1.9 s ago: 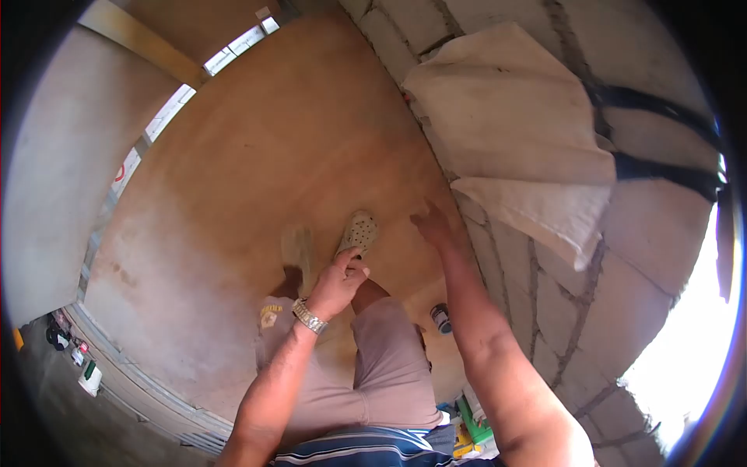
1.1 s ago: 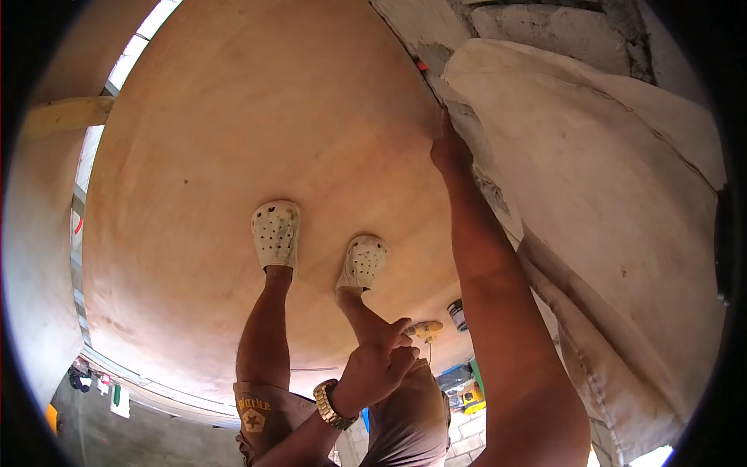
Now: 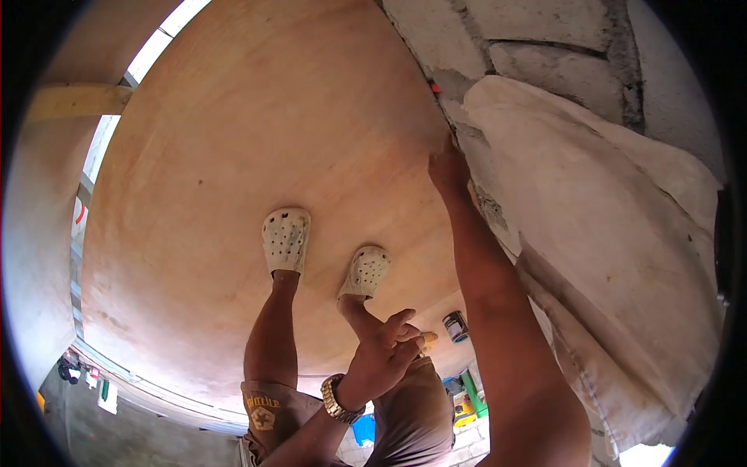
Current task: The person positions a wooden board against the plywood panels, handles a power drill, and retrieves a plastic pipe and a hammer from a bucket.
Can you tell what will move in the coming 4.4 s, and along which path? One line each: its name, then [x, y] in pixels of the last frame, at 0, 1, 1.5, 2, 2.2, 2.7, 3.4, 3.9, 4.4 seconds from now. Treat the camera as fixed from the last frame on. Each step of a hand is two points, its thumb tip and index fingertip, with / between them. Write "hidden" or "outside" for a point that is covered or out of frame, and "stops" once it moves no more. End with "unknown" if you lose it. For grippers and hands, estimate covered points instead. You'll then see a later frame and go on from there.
left hand: [419, 344]/[411, 314] [373, 365]/[362, 339] [294, 421]/[279, 390] [253, 415]/[237, 390] [324, 440]/[309, 419] [422, 440]/[422, 426] [466, 395]/[469, 381] [446, 380]/[445, 376] [463, 383]/[460, 366]
right hand: [432, 152]/[453, 130] [409, 355]/[409, 342] [436, 458]/[438, 451] outside/[365, 464] outside/[348, 465] [371, 464]/[366, 459] outside/[345, 466] outside/[353, 463] [378, 463]/[369, 457]

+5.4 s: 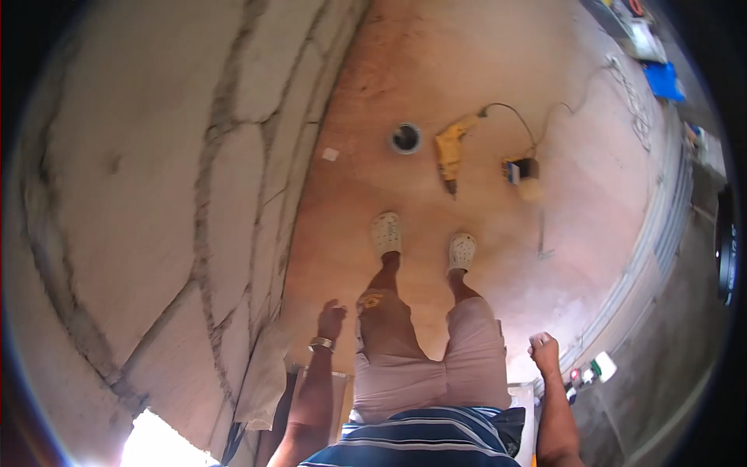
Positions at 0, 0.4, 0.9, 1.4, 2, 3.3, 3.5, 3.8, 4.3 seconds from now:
yellow corded power drill: [449, 148] [449, 148] [449, 148] [430, 145] [581, 225] [597, 283] [601, 283] [619, 280] [628, 291]
left hand: [342, 307]/[338, 299] [372, 238]/[365, 230] [463, 197]/[443, 181] [438, 150]/[426, 141] [562, 227]/[577, 201] [507, 162]/[503, 160] [505, 178]/[503, 179] [610, 209]/[611, 208] [638, 202]/[639, 205]
right hand: [533, 339]/[532, 343] [537, 341]/[534, 342] [556, 309]/[558, 302] [531, 331]/[532, 328] [621, 273]/[610, 261] [592, 297]/[585, 292] [594, 294]/[588, 290] [610, 287]/[606, 283] [616, 293]/[615, 289]

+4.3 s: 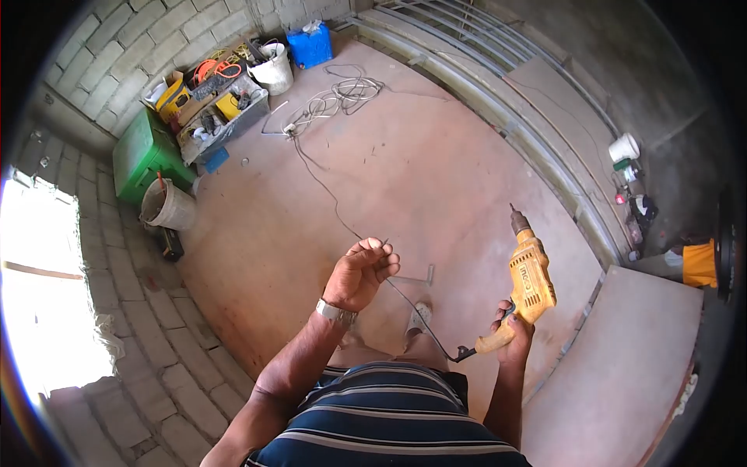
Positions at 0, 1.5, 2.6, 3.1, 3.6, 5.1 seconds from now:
yellow corded power drill: [530, 280] [568, 230] [594, 155] [590, 130] [574, 119] [429, 44]
left hand: [375, 248]/[380, 246] [383, 184]/[385, 189] [431, 158]/[430, 160] [457, 113]/[455, 118] [456, 135]/[455, 138] [376, 136]/[374, 143]
right hand: [514, 320]/[515, 298] [541, 267]/[552, 255] [588, 172]/[584, 171] [589, 142]/[585, 146] [579, 136]/[573, 137] [441, 57]/[438, 62]

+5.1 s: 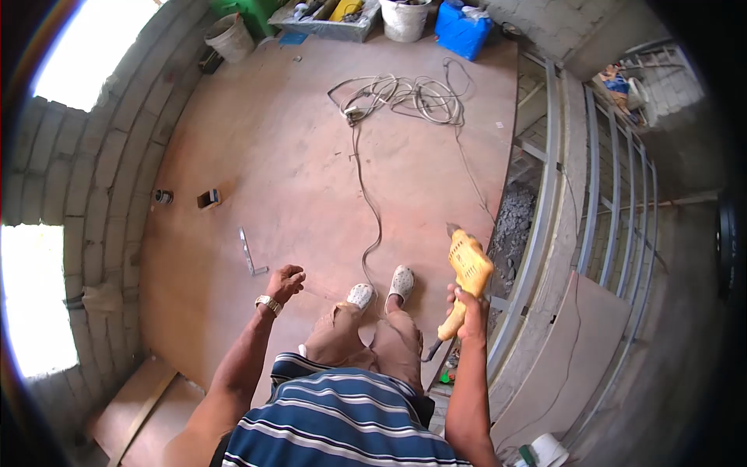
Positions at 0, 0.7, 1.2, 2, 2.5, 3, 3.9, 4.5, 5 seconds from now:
yellow corded power drill: [469, 266] [397, 181] [396, 194] [382, 197] stops
left hand: [304, 277]/[303, 275] [323, 219]/[321, 219] [337, 210]/[333, 210] [257, 309]/[253, 312] [212, 208]/[214, 211] [170, 159]/[171, 164] [171, 32]/[171, 35] [216, 16]/[219, 15] outside
right hand: [461, 291]/[459, 285] [406, 193]/[400, 195] [407, 211]/[400, 210] [438, 206]/[453, 205] [429, 161]/[440, 160] [332, 57]/[341, 62] [284, 16]/[291, 22] outside outside

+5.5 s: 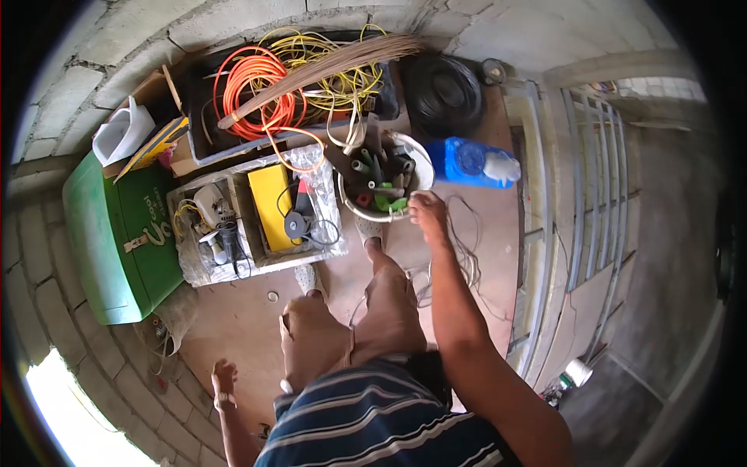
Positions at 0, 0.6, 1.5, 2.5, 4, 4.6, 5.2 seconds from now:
green plastic pipe: [371, 163] [358, 169] [421, 200] [258, 414] outside outside outside
left hand: [232, 364]/[227, 359] [310, 383]/[302, 381] [297, 319]/[290, 309] [253, 465]/[249, 456] outside outside outside
right hand: [412, 197]/[412, 195] [357, 154]/[364, 163] [471, 250]/[451, 247] [298, 344]/[318, 356] outside outside [233, 330]/[238, 327]

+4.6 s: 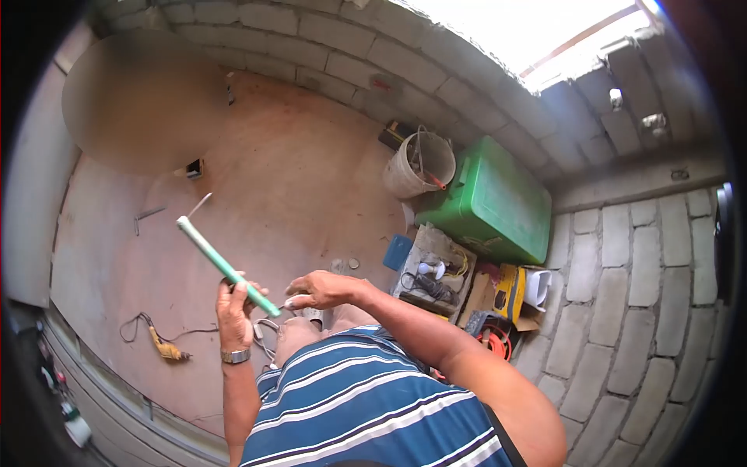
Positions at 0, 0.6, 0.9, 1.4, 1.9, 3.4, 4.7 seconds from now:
green plastic pipe: [226, 267] [259, 187] [258, 159] [230, 181] [294, 253] [304, 193] [310, 177]
metal masonry trowel: hidden hidden hidden hidden hidden [435, 161] [441, 144]
left hand: [242, 284]/[243, 274] [262, 211]/[258, 219] [257, 179]/[253, 190] [240, 194]/[238, 206] [310, 263]/[310, 277] [317, 205]/[308, 215] [320, 191]/[314, 199]
right hand: [291, 304]/[291, 294] [437, 305]/[437, 311] [440, 234]/[437, 239] [434, 142]/[432, 145] [407, 150]/[409, 161] [443, 168]/[449, 170] [448, 157]/[447, 157]

